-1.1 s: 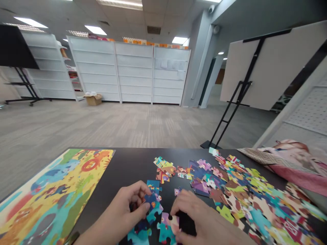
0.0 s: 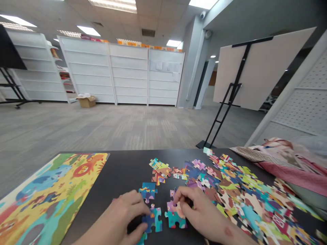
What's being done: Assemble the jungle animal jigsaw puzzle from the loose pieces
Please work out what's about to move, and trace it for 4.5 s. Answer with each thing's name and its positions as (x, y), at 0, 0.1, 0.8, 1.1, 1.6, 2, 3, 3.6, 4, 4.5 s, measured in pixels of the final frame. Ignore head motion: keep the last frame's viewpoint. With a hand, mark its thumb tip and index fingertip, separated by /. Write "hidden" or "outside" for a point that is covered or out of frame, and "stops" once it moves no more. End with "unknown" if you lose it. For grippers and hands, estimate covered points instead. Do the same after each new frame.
dark blue and teal puzzle piece: (153, 219) (155, 219) (152, 219) (152, 218) (152, 219) (151, 218) (157, 218) (159, 214) (155, 218) (155, 214)
pink and teal peacock body piece: (175, 215) (175, 215) (166, 214) (167, 211) (167, 211) (167, 211) hidden hidden hidden hidden
left hand: (141, 224)/(150, 222) (141, 230)/(154, 228) (141, 226)/(150, 229) (141, 225)/(149, 228) (137, 244)/(153, 229) outside/(144, 220) outside/(133, 227) (105, 233)/(120, 203) (122, 219)/(129, 199) outside
right hand: (182, 204)/(175, 207) (182, 203)/(175, 207) (175, 235)/(172, 237) outside outside outside/(156, 243) (171, 227)/(161, 230) (173, 224)/(161, 223) (169, 226)/(159, 228) (170, 227)/(159, 213)

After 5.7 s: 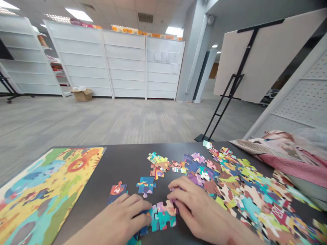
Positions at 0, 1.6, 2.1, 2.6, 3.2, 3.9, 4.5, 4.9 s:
dark blue and teal puzzle piece: (152, 218) (152, 218) (147, 217) (141, 217) hidden hidden hidden hidden
pink and teal peacock body piece: (166, 214) (170, 219) (179, 219) (177, 231) stops
purple peacock head piece: (198, 158) (198, 158) (198, 158) (197, 158) (162, 202) (153, 214) (154, 212) (153, 211)
purple peacock feather piece: (177, 190) (177, 190) (177, 190) (177, 190) (177, 190) (177, 190) (174, 202) (165, 208)
left hand: outside/(158, 227) (143, 230)/(149, 223) unknown
right hand: (177, 204)/(166, 204) (170, 235)/(167, 215) (175, 227)/(171, 223) (200, 159)/(198, 157) (173, 204)/(165, 198) (194, 191)/(189, 192) (183, 212)/(170, 200) (174, 213)/(165, 214)

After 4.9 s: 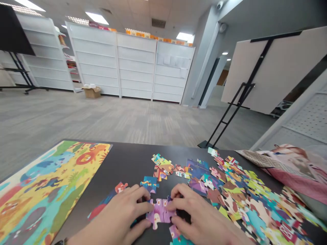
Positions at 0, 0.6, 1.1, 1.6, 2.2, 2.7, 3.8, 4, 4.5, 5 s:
pink and teal peacock body piece: (179, 236) (179, 236) (180, 235) (180, 237) (152, 236) (156, 236) (152, 234) stops
purple peacock head piece: (155, 212) (154, 213) (154, 211) (158, 212) (149, 216) (152, 216) (152, 209) stops
left hand: (147, 220)/(156, 219) (138, 198)/(149, 199) (137, 227)/(156, 212) (149, 229)/(168, 215) (138, 224)/(162, 218) (149, 228)/(165, 215) (141, 191)/(152, 185) (143, 188)/(149, 187) (146, 191)/(154, 192) (147, 201)/(156, 202)
right hand: (176, 217)/(167, 217) (173, 212)/(169, 221) (190, 243)/(188, 228) outside/(188, 235) (163, 239)/(155, 230) outside/(160, 238) (178, 217)/(165, 209) stops

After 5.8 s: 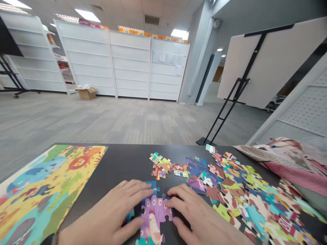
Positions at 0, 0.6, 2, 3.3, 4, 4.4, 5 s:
dark blue and teal puzzle piece: (130, 216) (123, 223) (135, 217) stops
purple and teal leaf puzzle piece: hidden hidden hidden hidden outside (171, 235) (170, 231)
left hand: (141, 216)/(156, 196) outside/(119, 215) (125, 228)/(144, 220) (130, 222)/(150, 216) (134, 232)/(154, 222) stops

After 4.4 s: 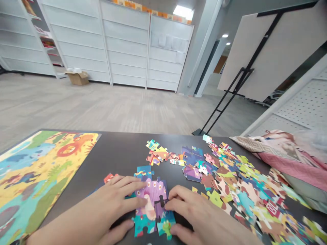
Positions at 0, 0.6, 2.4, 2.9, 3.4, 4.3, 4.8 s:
dark blue and teal puzzle piece: (128, 202) (128, 202) (128, 202) (128, 202) (138, 212) stops
purple peacock head piece: (147, 191) (147, 191) (147, 191) (147, 191) (154, 201) stops
purple peacock feather piece: (160, 190) (160, 190) (160, 190) (160, 190) (169, 195) stops
blue puzzle piece with yellow stripe: (144, 173) (144, 173) (144, 173) (144, 173) (153, 181) stops
left hand: (127, 218)/(151, 208) (127, 217)/(150, 208) (128, 220)/(149, 209) (118, 192)/(139, 190) (129, 206)/(148, 203) (133, 213)/(147, 209) (131, 211)/(146, 209)
right hand: (173, 228)/(163, 218) (173, 225)/(164, 220) (153, 239)/(156, 242) unknown

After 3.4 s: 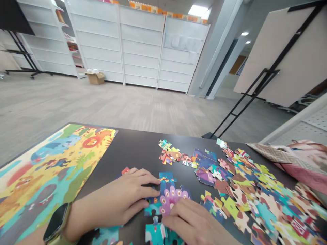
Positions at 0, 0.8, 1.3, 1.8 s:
dark blue and teal puzzle piece: (153, 207) (154, 207) (155, 207) (141, 195)
purple peacock head piece: (168, 199) (167, 198) (167, 199) (155, 193)
purple peacock feather piece: (182, 195) (181, 194) (181, 194) (170, 191)
blue puzzle piece with yellow stripe: (167, 180) (167, 180) (167, 180) (155, 173)
teal puzzle piece with rabbit ears: (156, 233) (157, 229) (159, 231) (160, 239)
left hand: (145, 200)/(162, 200) (149, 207)/(161, 205) (147, 205)/(161, 205) (135, 194)/(146, 195)
right hand: (165, 233)/(164, 231) (164, 223)/(162, 223) (166, 230)/(162, 226) (167, 239)/(167, 237)

